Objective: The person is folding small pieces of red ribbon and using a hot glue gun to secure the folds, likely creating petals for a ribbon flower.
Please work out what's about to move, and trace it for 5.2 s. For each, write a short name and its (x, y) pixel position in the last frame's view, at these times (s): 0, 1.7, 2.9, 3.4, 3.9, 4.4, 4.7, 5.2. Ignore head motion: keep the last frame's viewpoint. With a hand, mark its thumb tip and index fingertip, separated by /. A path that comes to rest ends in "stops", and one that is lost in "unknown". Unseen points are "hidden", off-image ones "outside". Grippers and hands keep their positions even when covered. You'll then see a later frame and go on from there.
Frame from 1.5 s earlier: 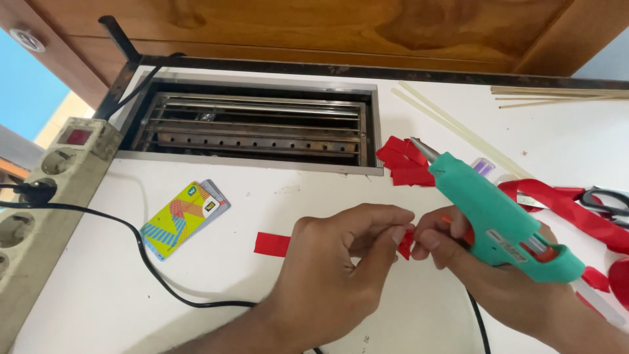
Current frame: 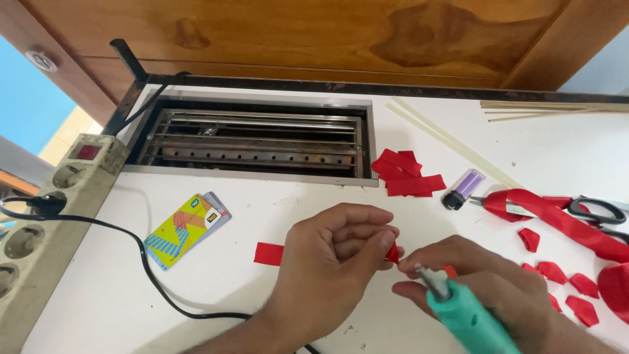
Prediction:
teal hot glue gun: (472, 320) (622, 63) (471, 237) (470, 240) (469, 243) (468, 249) (516, 202) (448, 271)
folded red ribbon petal: (392, 252) (373, 218) (365, 237) (370, 239) (369, 237) (367, 234) (358, 214) (358, 215)
left hand: (390, 235)/(392, 222) (360, 218)/(375, 209) (369, 248)/(369, 231) (376, 255)/(373, 232) (374, 251)/(372, 229) (373, 248)/(371, 226) (370, 235)/(358, 210) (372, 237)/(361, 209)
right hand: (393, 301)/(423, 283) (536, 251)/(548, 224) (448, 246)/(471, 277) (445, 254)/(455, 285) (441, 258)/(461, 290) (441, 264)/(459, 293) (497, 226)/(488, 218) (483, 300)/(451, 265)

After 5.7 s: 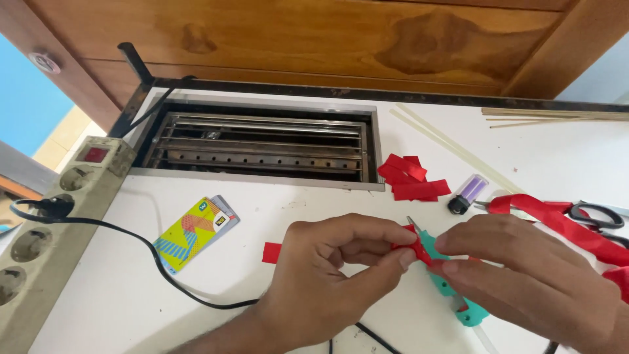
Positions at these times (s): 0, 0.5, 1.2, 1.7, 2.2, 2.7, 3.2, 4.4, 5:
teal hot glue gun: (452, 285) (452, 285) (452, 285) (452, 285) (452, 285) (452, 285) (452, 285) (452, 285) (463, 276)
folded red ribbon petal: (418, 248) (425, 258) (420, 249) (416, 264) (418, 247) (411, 239) (412, 246) (443, 249) (570, 257)
left hand: (410, 257)/(411, 239) (417, 270)/(421, 257) (411, 263)/(423, 255) (418, 272)/(433, 247) (422, 267)/(410, 205) (409, 244)/(407, 211) (403, 249)/(386, 180) (424, 252)/(420, 202) outside/(508, 319)
right hand: (447, 282)/(439, 264) (468, 316)/(431, 275) (430, 276)/(437, 264) (434, 267)/(468, 242) (428, 260)/(454, 228) (431, 272)/(432, 236) (418, 270)/(411, 237) (449, 259)/(449, 256) (600, 260)/(568, 242)

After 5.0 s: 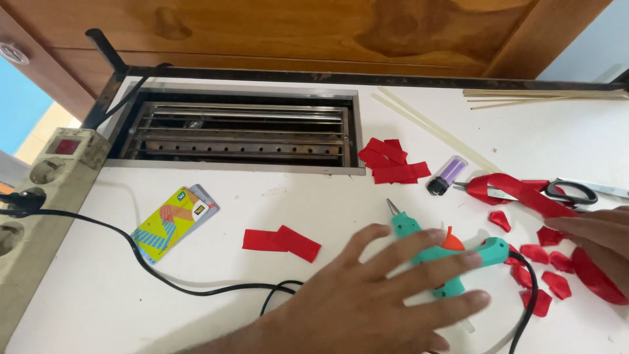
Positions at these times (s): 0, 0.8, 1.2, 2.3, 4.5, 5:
teal hot glue gun: (437, 258) (431, 265) (432, 263) (452, 281) stops
folded red ribbon petal: (549, 236) (542, 234) (542, 228) (513, 244) (531, 237) (531, 237)
left hand: (448, 343)/(479, 298) (438, 342)/(408, 306) (437, 336)/(406, 304) (468, 256)/(472, 242) unknown
right hand: (577, 237)/(548, 221) (549, 232)/(524, 223) (590, 239)/(532, 220) (546, 237)/(522, 241) unknown

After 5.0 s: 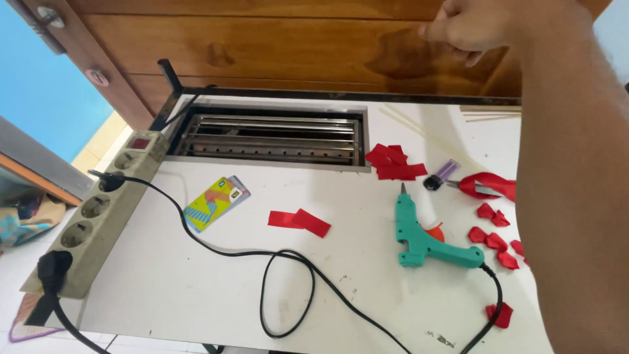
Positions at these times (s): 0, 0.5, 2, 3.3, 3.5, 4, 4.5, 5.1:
folded red ribbon petal: (539, 280) (539, 280) (539, 280) (539, 280) (538, 279) hidden hidden (520, 253)
folded red ribbon petal: (543, 260) (543, 260) (538, 255) (526, 237) stops
right hand: (420, 25)/(445, 53) (453, 139)/(498, 159) (541, 253)/(541, 252) (504, 266)/(539, 250) (546, 290)/(569, 262) (500, 333)/(516, 318) (519, 306)/(527, 314) (407, 187)/(396, 173)

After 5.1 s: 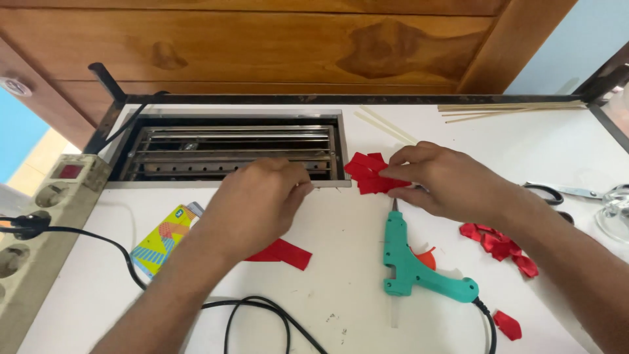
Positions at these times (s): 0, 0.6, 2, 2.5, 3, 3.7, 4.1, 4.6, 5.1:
teal hot glue gun: (415, 270) (415, 270) (415, 270) (415, 270) (415, 270) (415, 270) (407, 269) (458, 207) (432, 218)
red ribbon strip: (292, 255) (304, 244) (339, 248) (341, 247) (344, 235) (356, 241) (345, 225) (335, 204) (335, 216)
left hand: (304, 187)/(295, 194) (294, 244)/(287, 246) (339, 249)/(330, 235) (329, 246)/(332, 244) (332, 234)/(339, 234) (367, 244)/(375, 237) (345, 227)/(355, 228) (329, 209)/(341, 206) (330, 219)/(343, 217)
right hand: (394, 194)/(381, 177) (420, 298)/(410, 235) unknown

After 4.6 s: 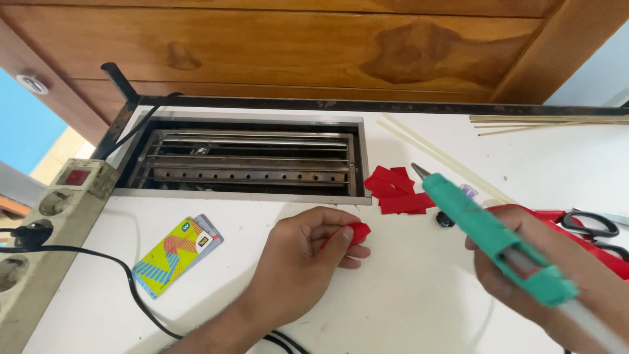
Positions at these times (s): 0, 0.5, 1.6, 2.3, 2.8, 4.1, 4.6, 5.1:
teal hot glue gun: (496, 239) (466, 250) (438, 306) (436, 313) (448, 311) (505, 301) (501, 283) (492, 286)
red ribbon strip: (356, 233) (357, 245) (370, 272) (367, 275) (365, 276) (379, 262) (372, 251) (375, 251)
left hand: (347, 231)/(361, 227) (347, 241)/(362, 238) (384, 274)/(400, 261) (379, 272)/(398, 266) (390, 278)/(400, 270) (374, 246)/(386, 243) (365, 237)/(378, 228) (368, 239)/(382, 231)
right hand: (469, 270)/(473, 275) (453, 263)/(437, 279) (413, 300)/(410, 285) (416, 306)/(409, 297) (419, 310)/(406, 295) (460, 313)/(468, 298) (457, 297)/(452, 289) (446, 300)/(451, 289)

